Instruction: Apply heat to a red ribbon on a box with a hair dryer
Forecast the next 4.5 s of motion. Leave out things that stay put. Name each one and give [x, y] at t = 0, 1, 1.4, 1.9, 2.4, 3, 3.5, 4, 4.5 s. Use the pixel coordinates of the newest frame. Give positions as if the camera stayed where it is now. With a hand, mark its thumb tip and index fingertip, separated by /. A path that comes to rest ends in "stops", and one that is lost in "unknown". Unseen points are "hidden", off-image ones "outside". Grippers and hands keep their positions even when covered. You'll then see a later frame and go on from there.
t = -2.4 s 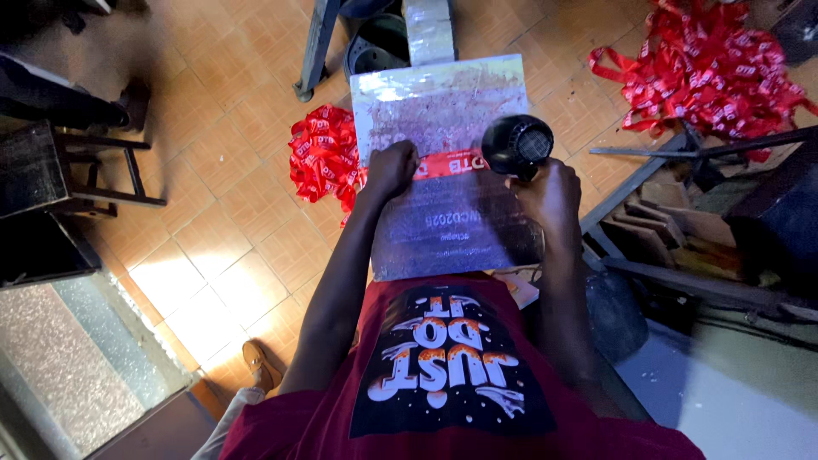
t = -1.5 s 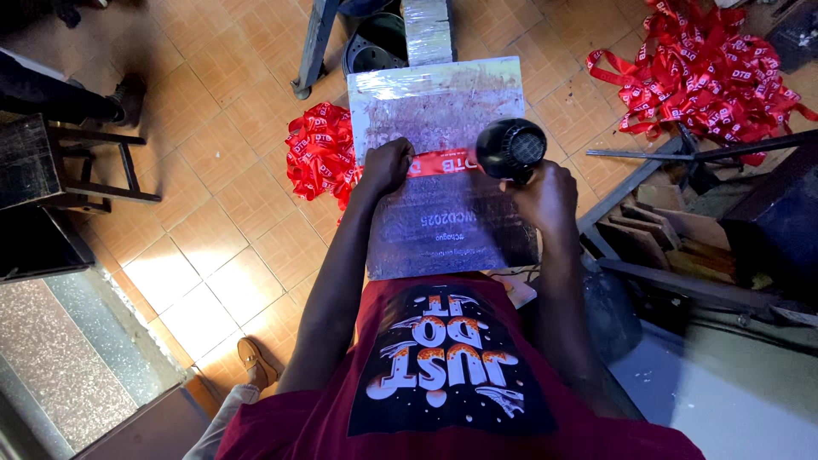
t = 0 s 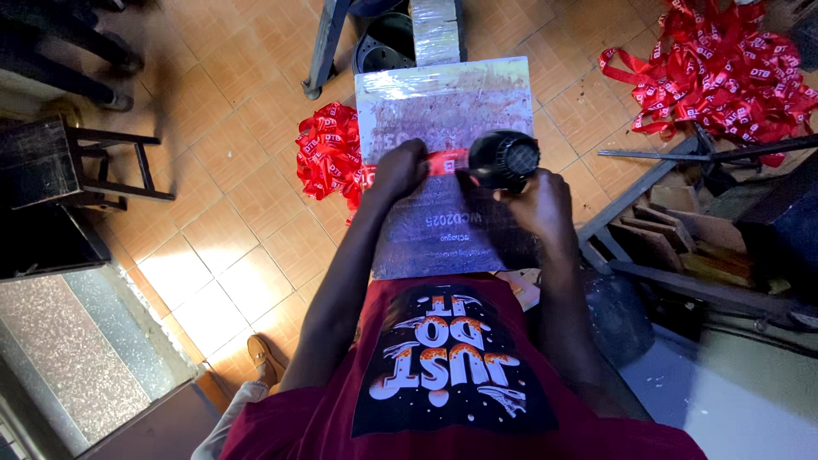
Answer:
black hair dryer: [505, 161] [500, 147] [468, 150] [485, 159] [456, 168] [462, 164] [500, 162] [490, 161] [501, 151]
red printed ribbon: [446, 162] [438, 164] [421, 165] [434, 163] [414, 166] [418, 165] [450, 158] [433, 169] [440, 162]
left hand: [428, 165]/[425, 157] [398, 167]/[395, 160] [400, 161]/[394, 155] [401, 160]/[395, 156] [402, 160]/[397, 157] [404, 170]/[398, 159] [438, 167]/[430, 156] [403, 174]/[398, 164] [410, 161]/[406, 156]
right hand: [497, 191]/[517, 188] [494, 179]/[513, 176] [467, 180]/[483, 174] [484, 190]/[502, 189] [463, 192]/[475, 189] [461, 195]/[479, 194] [489, 193]/[509, 193] [484, 193]/[499, 190] [490, 184]/[511, 184]

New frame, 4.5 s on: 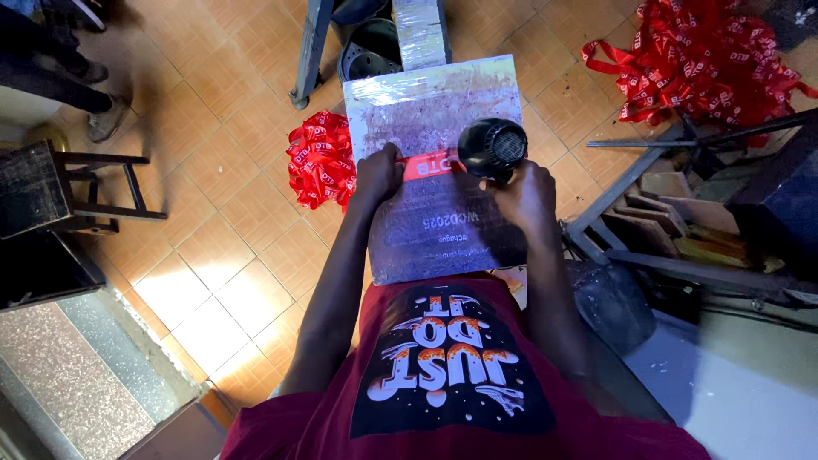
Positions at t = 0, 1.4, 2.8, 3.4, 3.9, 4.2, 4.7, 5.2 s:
black hair dryer: [492, 149] [470, 164] [511, 151] [477, 163] [493, 159] [451, 167] [472, 169] [469, 166]
red printed ribbon: [432, 164] [424, 166] [447, 182] [426, 173] [429, 167] [404, 172] [420, 170] [416, 169]
left hand: [403, 164]/[398, 160] [403, 165]/[400, 161] [427, 189]/[423, 183] [407, 176]/[408, 175] [394, 168]/[392, 169] [392, 168]/[389, 167] [394, 176]/[386, 166] [387, 169]/[385, 165]
right hand: [483, 182]/[505, 181] [467, 198]/[484, 194] [500, 186]/[520, 187] [472, 195]/[493, 193] [488, 193]/[506, 193] [455, 198]/[467, 190] [469, 203]/[486, 199] [466, 196]/[488, 194]

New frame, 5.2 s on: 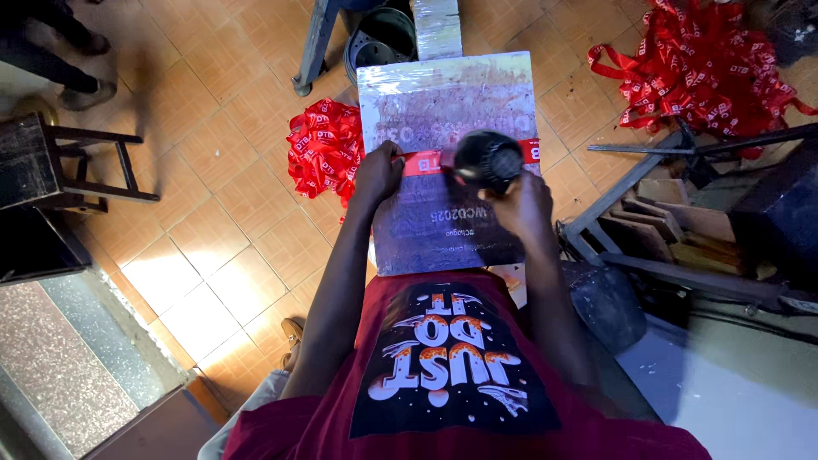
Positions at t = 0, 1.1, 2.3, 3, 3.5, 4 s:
black hair dryer: [487, 161] [466, 157] [527, 152] [510, 148] [486, 151] [497, 157]
left hand: [401, 160]/[398, 156] [404, 157]/[402, 157] [387, 166]/[382, 161] [415, 166]/[404, 154] stops
right hand: [482, 192]/[504, 191] [476, 183]/[489, 175] [516, 187]/[532, 186] [507, 181]/[521, 179] [485, 184]/[501, 183] [493, 190]/[509, 192]

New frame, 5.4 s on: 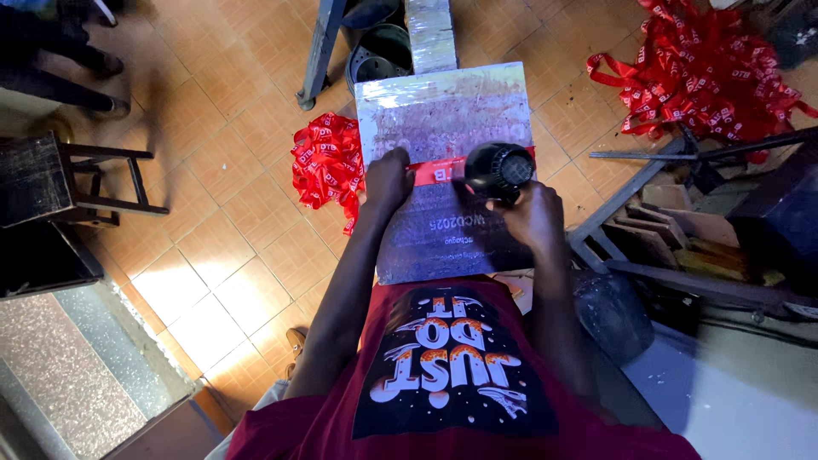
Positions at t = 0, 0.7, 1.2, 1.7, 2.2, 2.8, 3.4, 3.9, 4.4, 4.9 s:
black hair dryer: [500, 171] [521, 159] [486, 157] [480, 160] [503, 164] [501, 168] [468, 174] [485, 174] [504, 155] [501, 163]
red printed ribbon: [440, 171] [437, 172] [433, 171] [425, 171] [439, 170] [439, 169] [421, 173] [433, 169] [436, 171] [441, 175]
left hand: [412, 172]/[406, 163] [385, 176]/[379, 169] [408, 169]/[404, 166] [404, 165]/[399, 166] [408, 168]/[402, 167] [407, 167]/[401, 165] [408, 169]/[403, 164] [410, 172]/[404, 164] [396, 172]/[392, 170] [416, 179]/[414, 171]
right hand: [492, 205]/[509, 202] [512, 193]/[527, 193] [485, 191]/[498, 186] [478, 191]/[491, 188] [501, 195]/[516, 196] [499, 198]/[515, 196] [471, 200]/[487, 197] [484, 205]/[499, 199] [499, 190]/[517, 186] [500, 192]/[514, 189]

